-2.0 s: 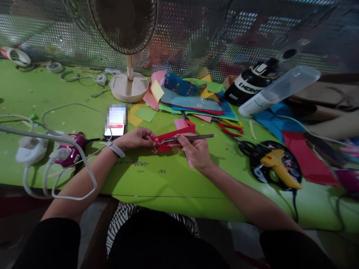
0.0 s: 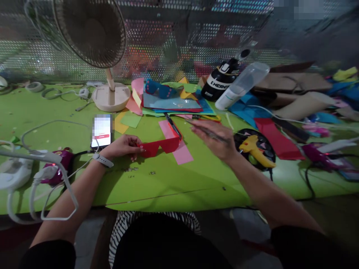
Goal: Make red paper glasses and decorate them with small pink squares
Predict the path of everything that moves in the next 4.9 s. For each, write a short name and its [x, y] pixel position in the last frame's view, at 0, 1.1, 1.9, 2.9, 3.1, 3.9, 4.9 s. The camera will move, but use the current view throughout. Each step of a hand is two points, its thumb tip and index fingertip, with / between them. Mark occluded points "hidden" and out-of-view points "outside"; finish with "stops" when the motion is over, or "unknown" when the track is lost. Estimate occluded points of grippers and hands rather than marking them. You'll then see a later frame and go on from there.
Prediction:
red paper glasses: [160, 146] [161, 152] [156, 143] [155, 143] [155, 143] [156, 142] [156, 139]
metal tweezers: [208, 132] [198, 151] stops
yellow hot glue gun: [252, 146] [252, 146] [207, 145] [162, 156] [162, 156] [162, 158] [247, 145]
left hand: [145, 152]/[141, 150] [141, 160]/[142, 151] [140, 155]/[139, 150] [140, 155]/[141, 151] [140, 155]/[141, 151] [140, 155]/[141, 150] [140, 152]/[140, 147]
right hand: [196, 130]/[192, 124] [250, 155]/[254, 148] [201, 152]/[200, 151] [158, 167]/[165, 163] [158, 167]/[163, 162] [158, 168]/[166, 163] [235, 151]/[245, 147]

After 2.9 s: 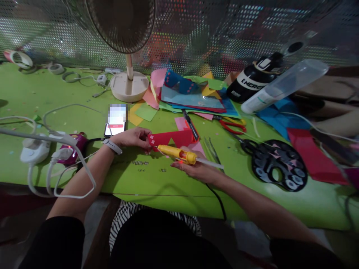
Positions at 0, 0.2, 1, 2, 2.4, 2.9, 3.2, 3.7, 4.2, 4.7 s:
metal tweezers: [213, 152] [213, 152] [213, 152] [213, 152] [213, 152] [221, 149] [231, 135] [241, 129] [228, 122] [228, 120]
yellow hot glue gun: [179, 154] [179, 154] [179, 156] [288, 155] [290, 159] [320, 161] stops
right hand: [171, 164]/[178, 161] [170, 164]/[176, 160] [170, 165]/[178, 161] [259, 160]/[271, 157] [281, 163]/[287, 160] [225, 153]/[228, 151] [240, 142]/[235, 137] [233, 124]/[229, 128] [221, 115]/[216, 116] [222, 116]/[217, 117]

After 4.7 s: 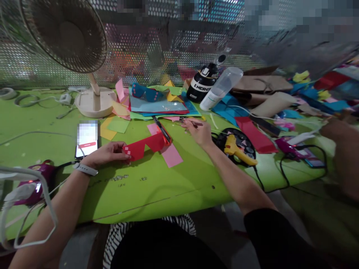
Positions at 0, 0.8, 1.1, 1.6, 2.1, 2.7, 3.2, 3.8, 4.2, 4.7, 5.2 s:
red paper glasses: [145, 145] [144, 143] [143, 144] [144, 144] [143, 144] [144, 143] [140, 138] [138, 135] [132, 130] [130, 137] [130, 137]
metal tweezers: [191, 123] [205, 130] [203, 130] [208, 129] [215, 128] [238, 151] [192, 138] [193, 140] [195, 141] [198, 144] [198, 144]
pink paper strip: [169, 150] [169, 150] [169, 150] [169, 150] [169, 150] [169, 150] [169, 150] [169, 150] [164, 143] [156, 152] [153, 158]
left hand: [130, 158]/[130, 155] [131, 156]/[129, 153] [130, 157]/[129, 153] [130, 157]/[129, 153] [130, 156]/[129, 153] [131, 156]/[128, 154] [125, 149]/[124, 138] [122, 146]/[120, 140] [113, 137]/[105, 123] [148, 178]/[156, 155] [148, 167]/[147, 169]
right hand: [184, 121]/[182, 121] [199, 128]/[197, 129] [199, 129]/[196, 128] [202, 127]/[200, 127] [213, 122]/[210, 125] [227, 151]/[222, 148] [193, 144]/[183, 139] [174, 137]/[170, 125] [167, 155]/[168, 145] [170, 160]/[162, 161] [166, 168]/[156, 157]

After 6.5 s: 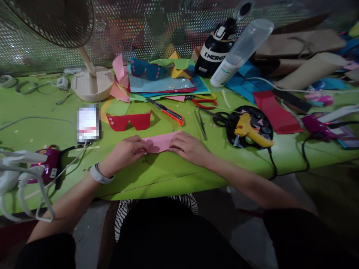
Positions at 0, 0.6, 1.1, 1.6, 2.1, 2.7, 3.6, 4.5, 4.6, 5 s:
pink paper strip: [160, 143] [155, 143] [152, 143] [151, 143] [149, 143] [154, 141] [156, 142] stops
left hand: [147, 152]/[148, 150] [142, 148]/[136, 150] [168, 176]/[163, 144] [168, 176]/[161, 145] [168, 176]/[161, 144] [167, 174]/[164, 145] stops
right hand: [168, 150]/[169, 149] [167, 146]/[171, 146] [168, 146]/[172, 147] [167, 148]/[170, 148] [165, 149]/[168, 148] [175, 144]/[180, 145] [164, 173]/[161, 149] [170, 166]/[170, 146] [174, 164]/[174, 144] [173, 166]/[173, 142]

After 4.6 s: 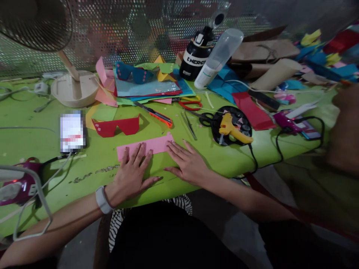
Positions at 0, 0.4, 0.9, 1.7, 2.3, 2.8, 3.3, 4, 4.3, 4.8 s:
pink paper strip: [146, 146] [149, 146] [147, 146] [147, 148] [143, 145] [152, 143] [150, 143] [145, 146] [138, 147] [140, 147]
left hand: [159, 179]/[155, 150] [157, 179]/[155, 150] [167, 177]/[167, 151] [156, 184]/[129, 151] [154, 164]/[142, 151] [153, 147]/[146, 153] [152, 151]/[149, 155] [143, 157]/[131, 162] [129, 160]/[116, 168] [131, 158]/[118, 165]
right hand: [166, 168]/[164, 148] [165, 170]/[163, 146] [165, 178]/[158, 154] [162, 181]/[156, 150] [161, 170]/[156, 147] [164, 149]/[162, 142] [156, 151]/[161, 151] [157, 153]/[164, 149] [166, 148]/[175, 144] [155, 152]/[168, 148]

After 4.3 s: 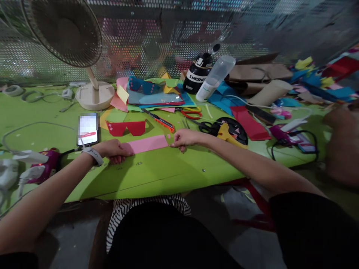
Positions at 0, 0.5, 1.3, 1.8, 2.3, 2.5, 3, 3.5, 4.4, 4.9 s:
pink paper strip: [144, 145] [145, 145] [141, 139] [137, 139] stops
orange and black utility knife: [162, 121] [162, 121] [162, 121] [162, 119] [181, 136] [179, 139] [176, 140] stops
left hand: [135, 156]/[123, 161] [137, 154]/[125, 159] [132, 144]/[124, 149] [160, 159]/[156, 138] [160, 159]/[157, 138] [160, 159]/[159, 139] [161, 159]/[160, 139] [161, 159]/[159, 138] stops
right hand: [168, 149]/[176, 146] [158, 151]/[170, 149] [152, 141]/[161, 140] [164, 124]/[165, 121] [186, 140]/[182, 136] [188, 143]/[183, 140] [186, 145]/[178, 140] [186, 144]/[179, 140] [185, 145]/[176, 141] [184, 146]/[175, 142]

